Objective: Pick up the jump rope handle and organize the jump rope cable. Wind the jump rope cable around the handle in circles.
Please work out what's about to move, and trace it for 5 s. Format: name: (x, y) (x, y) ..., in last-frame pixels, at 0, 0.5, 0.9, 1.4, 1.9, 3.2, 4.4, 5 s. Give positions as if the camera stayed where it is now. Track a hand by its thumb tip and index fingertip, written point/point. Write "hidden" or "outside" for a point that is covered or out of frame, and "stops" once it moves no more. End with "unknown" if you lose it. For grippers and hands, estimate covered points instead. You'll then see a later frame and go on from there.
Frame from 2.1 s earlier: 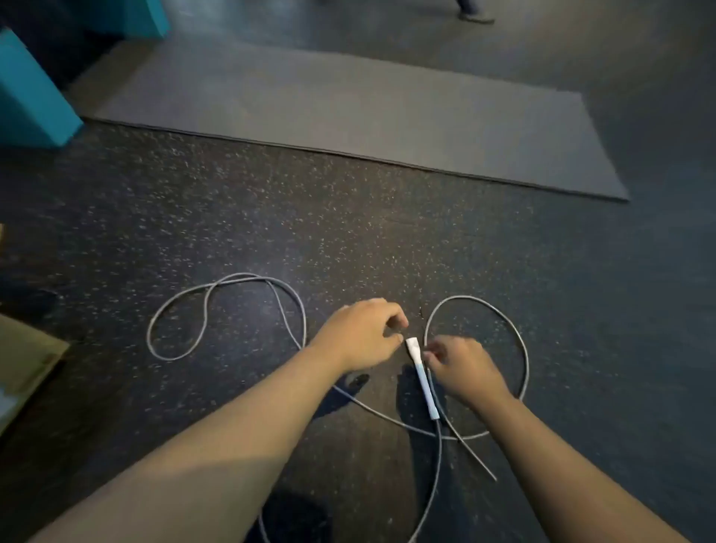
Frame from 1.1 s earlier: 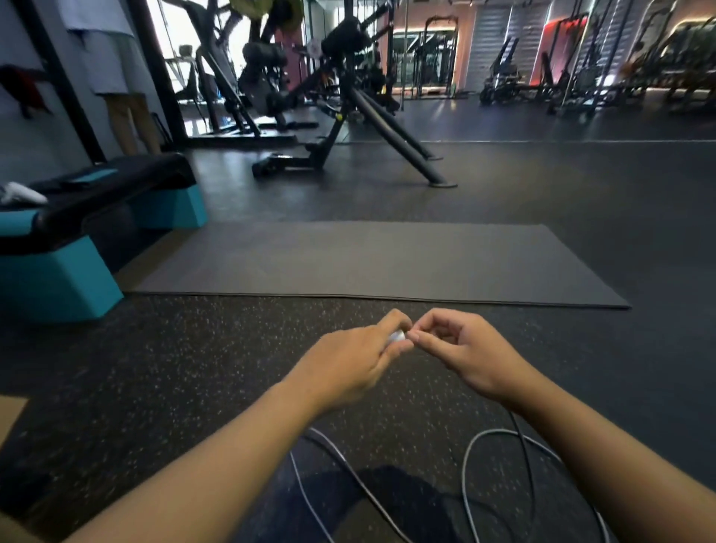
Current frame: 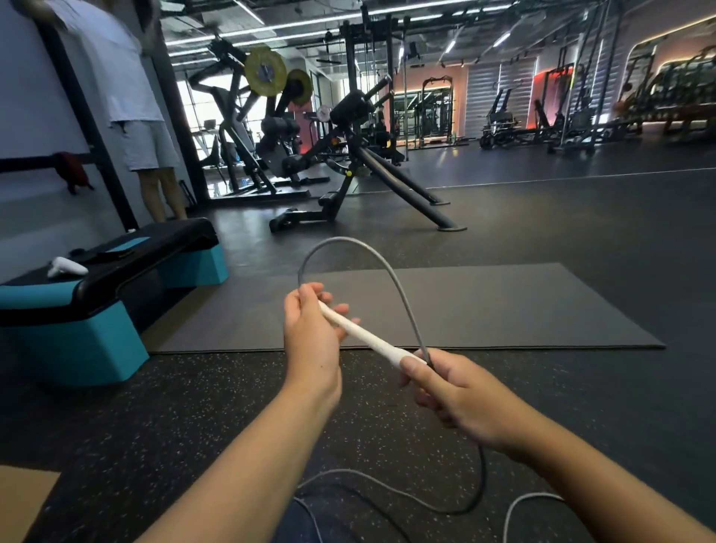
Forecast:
gray jump rope with white handle: (367, 337) (401, 387) (435, 359) (455, 369) (423, 279) (385, 286) (436, 269) (467, 276)
left hand: (306, 290)/(308, 283) (446, 333)/(441, 338) (405, 287)/(408, 309) (443, 311)/(408, 332) (381, 250)/(374, 296) (377, 201)/(387, 228) (380, 256)/(356, 254) (456, 211)/(428, 237)
right hand: (404, 362)/(403, 387) (430, 350)/(448, 362) (419, 334)/(418, 339) (416, 343)/(435, 365) (499, 277)/(497, 325) (483, 306)/(480, 339) (452, 263)/(430, 267) (440, 257)/(448, 271)

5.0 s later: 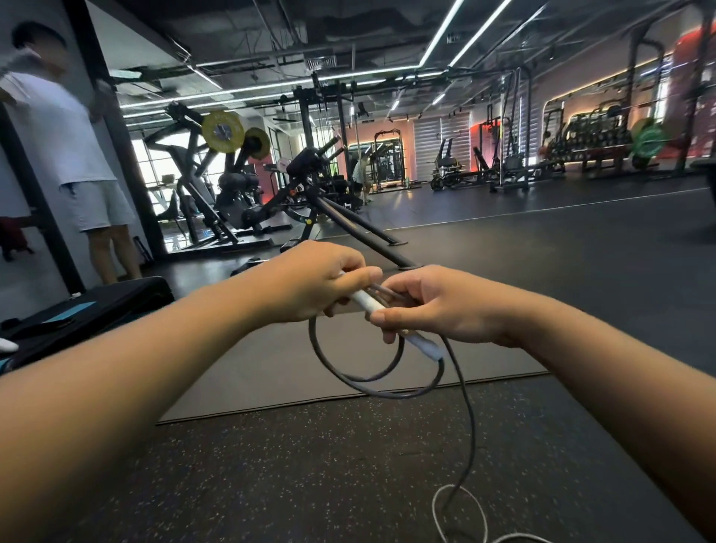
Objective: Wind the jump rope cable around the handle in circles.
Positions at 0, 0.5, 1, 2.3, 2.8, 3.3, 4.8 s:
gray jump rope with white handle: (392, 333) (393, 344) (364, 300) (367, 291) (371, 319) (379, 362) (384, 287)
left hand: (381, 272)/(360, 297) (387, 314)/(350, 347) (360, 279)/(342, 309) (345, 283)/(378, 296) (354, 262)/(305, 213) (432, 307)/(405, 321) (329, 236)/(358, 259)
right hand: (371, 315)/(381, 326) (386, 324)/(393, 337) (417, 316)/(398, 327) (370, 336)/(369, 340) (395, 322)/(396, 329) (410, 345)/(411, 320) (430, 283)/(413, 318)

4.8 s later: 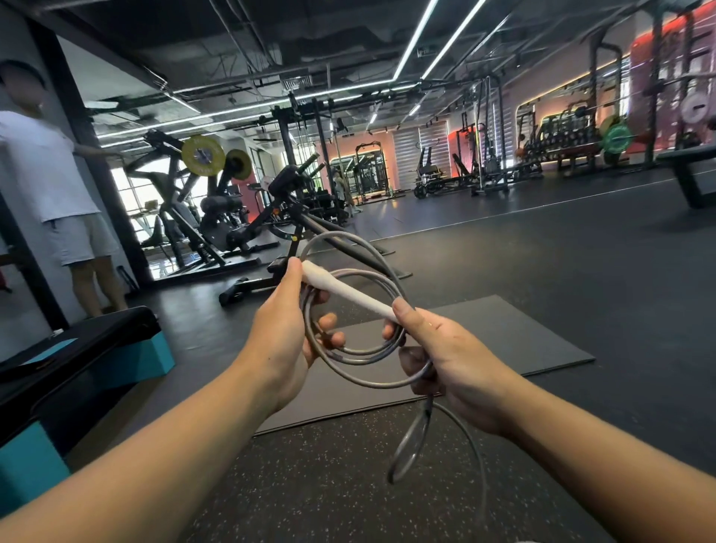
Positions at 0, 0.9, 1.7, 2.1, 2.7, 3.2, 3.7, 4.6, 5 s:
gray jump rope with white handle: (356, 308) (371, 381) (346, 295) (316, 266) (349, 281) (384, 314) (379, 361) (378, 358) (325, 287)
left hand: (299, 261)/(329, 281) (420, 312)/(376, 366) (318, 234)/(312, 290) (251, 211)/(281, 260) (320, 259)/(348, 279) (324, 266)/(290, 247) (367, 348)/(391, 306) (374, 317)/(360, 343) (295, 242)/(311, 263)
right hand: (398, 301)/(386, 337) (390, 332)/(392, 356) (422, 292)/(420, 334) (410, 294)/(382, 312) (367, 292)/(365, 293) (386, 276)/(384, 299) (359, 329)/(371, 345) (395, 322)/(413, 336) (465, 272)/(502, 309)

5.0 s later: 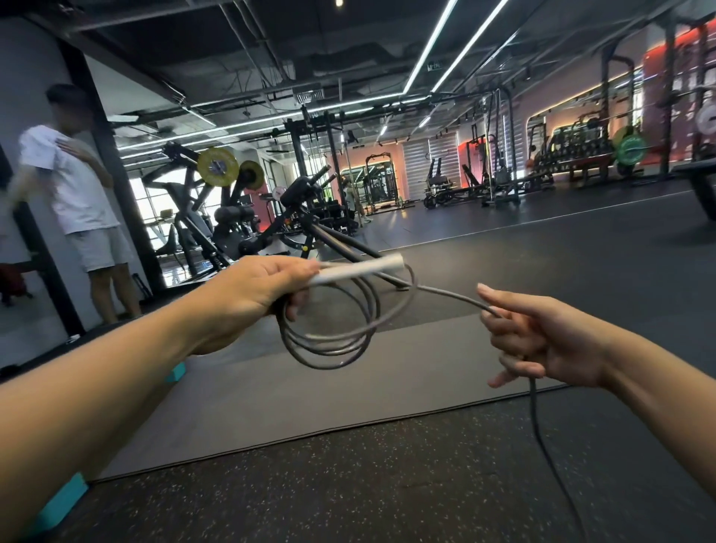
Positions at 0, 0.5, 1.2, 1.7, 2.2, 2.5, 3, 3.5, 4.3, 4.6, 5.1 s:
gray jump rope with white handle: (341, 302) (388, 278) (370, 277) (387, 286) (383, 295) (371, 299) (369, 358) (358, 386) (356, 370) (337, 269) (356, 277)
left hand: (313, 257)/(328, 278) (350, 271)/(367, 286) (330, 292)/(371, 302) (362, 292)/(396, 315) (363, 309)/(386, 329) (374, 314)/(351, 321) (399, 346)/(406, 309) (412, 334)/(393, 347) (393, 326)/(391, 328) (314, 208)/(312, 230) (300, 247)/(321, 270)
right hand: (480, 289)/(518, 326) (404, 295)/(393, 309) (356, 315)/(354, 328) (366, 321)/(357, 317) (367, 338)/(356, 322) (373, 336)/(362, 345) (384, 369)/(399, 374) (392, 363)/(395, 330) (393, 336)/(401, 322) (416, 295)/(401, 318) (384, 280)/(369, 300)

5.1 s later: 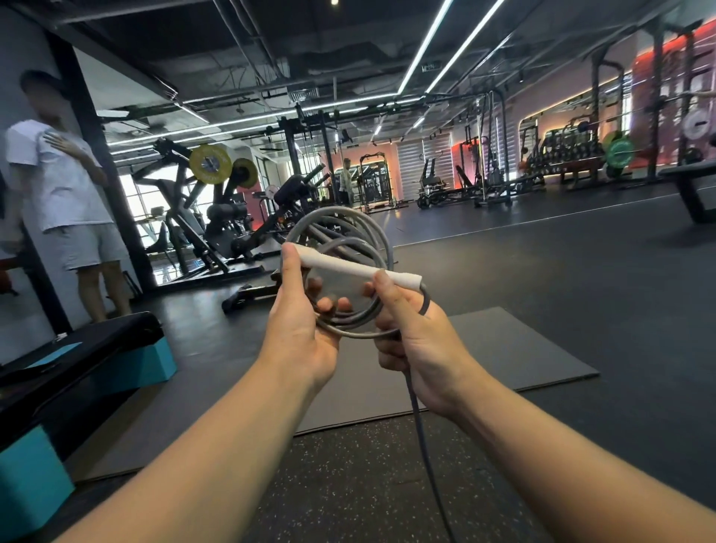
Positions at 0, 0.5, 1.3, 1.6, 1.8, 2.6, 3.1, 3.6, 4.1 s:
gray jump rope with white handle: (350, 272) (356, 289) (361, 360) (352, 369) (336, 362) (373, 281) (375, 285) (341, 353) (358, 389)
left hand: (294, 242)/(315, 265) (314, 276)/(327, 287) (388, 349)/(395, 328) (391, 346)/(377, 354) (375, 336)/(342, 342) (333, 250)/(353, 276) (349, 268)/(374, 292) (419, 291)/(393, 282) (416, 321)/(389, 346)
right hand: (377, 275)/(363, 295) (389, 276)/(391, 311) (377, 323)/(397, 342) (381, 331)/(385, 353) (410, 313)/(412, 331) (392, 294)/(376, 301) (398, 290)/(396, 311) (384, 320)/(383, 330) (376, 348)/(406, 289)

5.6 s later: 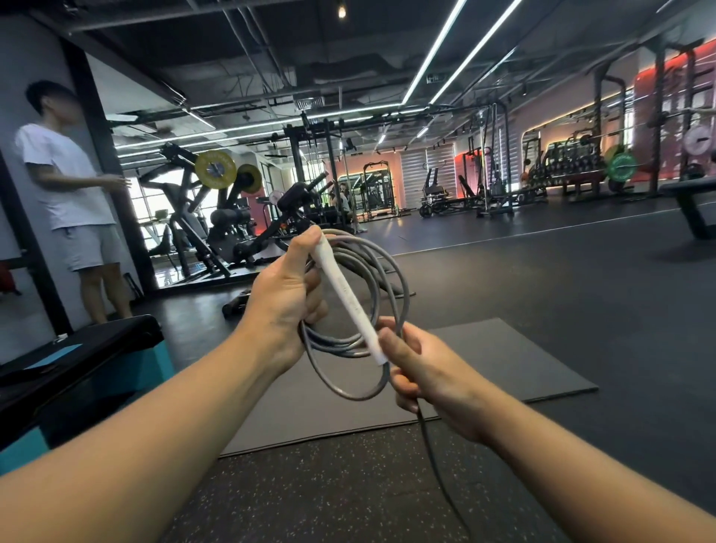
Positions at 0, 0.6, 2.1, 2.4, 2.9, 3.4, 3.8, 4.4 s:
gray jump rope with white handle: (352, 308) (349, 313) (361, 314) (364, 284) (358, 281) (370, 296) (344, 375) (354, 404)
left hand: (318, 230)/(324, 253) (295, 261)/(315, 277) (350, 241)/(334, 295) (316, 226)/(332, 275) (319, 250)/(346, 282) (349, 257)/(308, 241) (417, 331)/(387, 320) (423, 338)/(407, 348)
right hand: (376, 334)/(363, 323) (367, 312)/(364, 326) (414, 295)/(403, 316) (397, 292)/(377, 309) (393, 296)/(372, 310) (403, 296)/(409, 316) (389, 344)/(397, 349) (353, 378)/(393, 239)

